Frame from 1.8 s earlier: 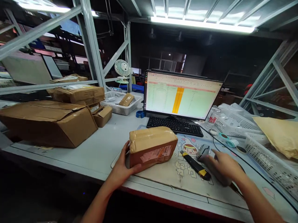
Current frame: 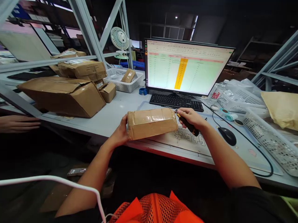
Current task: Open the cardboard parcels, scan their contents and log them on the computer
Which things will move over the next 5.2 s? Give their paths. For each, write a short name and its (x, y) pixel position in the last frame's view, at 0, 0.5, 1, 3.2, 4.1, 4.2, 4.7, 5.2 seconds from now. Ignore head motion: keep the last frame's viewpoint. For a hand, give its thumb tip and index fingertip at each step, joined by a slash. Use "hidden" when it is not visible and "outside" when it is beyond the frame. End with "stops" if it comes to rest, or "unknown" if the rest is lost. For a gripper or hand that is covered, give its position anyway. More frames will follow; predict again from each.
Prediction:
larger taped cardboard parcel: (152, 123) (156, 126) (145, 115) (146, 121) (140, 122) (148, 121) (146, 122) (150, 120)
black and yellow utility knife: (188, 125) (191, 137) (191, 141) (189, 136) (165, 112) (182, 113) (180, 129) (171, 130)
left hand: (140, 135)/(130, 113) (138, 139)/(133, 116) (143, 138)/(125, 119) (140, 136)/(126, 115) (140, 136)/(128, 114) (140, 136)/(129, 114) (134, 128)/(125, 107) (148, 124)/(145, 117)
right hand: (175, 111)/(176, 116) (175, 126)/(174, 126) (179, 128)/(179, 124) (173, 122)/(167, 124) (146, 119)/(147, 120) (162, 115)/(160, 115) (179, 130)/(180, 125) (169, 114)/(169, 110)

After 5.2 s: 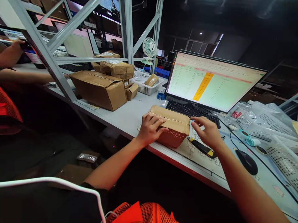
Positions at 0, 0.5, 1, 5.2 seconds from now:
left hand: (168, 129)/(166, 122) (168, 127)/(166, 122) (168, 129)/(166, 123) (162, 131)/(154, 114)
right hand: (190, 124)/(188, 120) (168, 117)/(170, 115) (171, 107)/(179, 116) (282, 186)/(278, 174)

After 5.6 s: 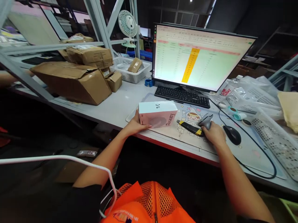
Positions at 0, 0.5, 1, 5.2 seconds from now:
grey barcode scanner: (207, 122) (208, 117) (211, 107) hidden
pink and white product box: (158, 115) (165, 124) (167, 130) hidden
left hand: (151, 125)/(145, 109) (151, 129)/(154, 126) (153, 136)/(154, 128) (111, 152)/(107, 155)

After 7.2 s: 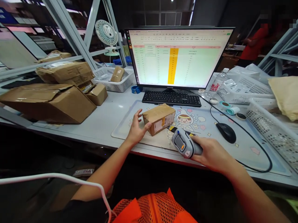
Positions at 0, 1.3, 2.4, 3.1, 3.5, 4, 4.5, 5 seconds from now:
grey barcode scanner: (186, 144) (203, 124) stops
black and yellow utility knife: (182, 131) (182, 131) (172, 119) (171, 126) (178, 126) (159, 129) (152, 128) (162, 128)
small labelled cardboard parcel: (159, 119) (144, 120) (145, 121) (145, 127) (134, 115) (142, 123) (141, 122) (133, 130)
left hand: (151, 123)/(141, 109) (140, 128)/(133, 113) (140, 133)/(132, 114) (140, 134)/(132, 118) (135, 125)/(123, 106) (140, 128)/(143, 112) (139, 127)/(138, 110) (129, 141)/(119, 117)
right hand: (188, 152)/(187, 143) (185, 103)/(186, 100) (169, 117)/(166, 119) (165, 126)/(170, 132) (169, 121)/(168, 120) (157, 128)/(153, 114) (157, 138)/(152, 121) (149, 128)/(133, 122)

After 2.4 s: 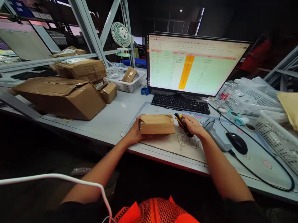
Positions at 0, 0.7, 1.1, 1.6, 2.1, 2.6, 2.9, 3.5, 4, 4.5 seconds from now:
black and yellow utility knife: (184, 125) (186, 132) (191, 133) (176, 134) (169, 133) (176, 133) (179, 133) (185, 133) (202, 142) (202, 142)
small labelled cardboard parcel: (157, 125) (156, 131) (149, 118) (157, 126) (156, 125) (148, 133) (142, 133) (147, 132) (149, 132) (152, 129)
left hand: (152, 136)/(144, 117) (151, 138)/(145, 120) (149, 128)/(140, 108) (154, 131)/(160, 116) (153, 130)/(155, 113) (144, 144)/(135, 118) (141, 144)/(133, 119) (142, 137)/(135, 117) (148, 135)/(146, 129) (151, 132)/(150, 127)
right hand: (182, 123)/(178, 125) (179, 131)/(183, 138) (182, 127)/(180, 126) (172, 133)/(168, 118) (171, 143)/(166, 126) (167, 133)/(152, 125) (154, 134)/(141, 127) (188, 135)/(182, 129) (149, 125)/(149, 121) (154, 111)/(160, 117)

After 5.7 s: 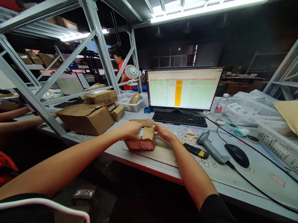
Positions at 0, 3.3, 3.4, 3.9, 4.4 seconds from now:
right hand: (153, 125)/(149, 126) (211, 145)/(212, 144) (179, 140)/(180, 139) (150, 143)/(151, 129) (153, 136)/(155, 130)

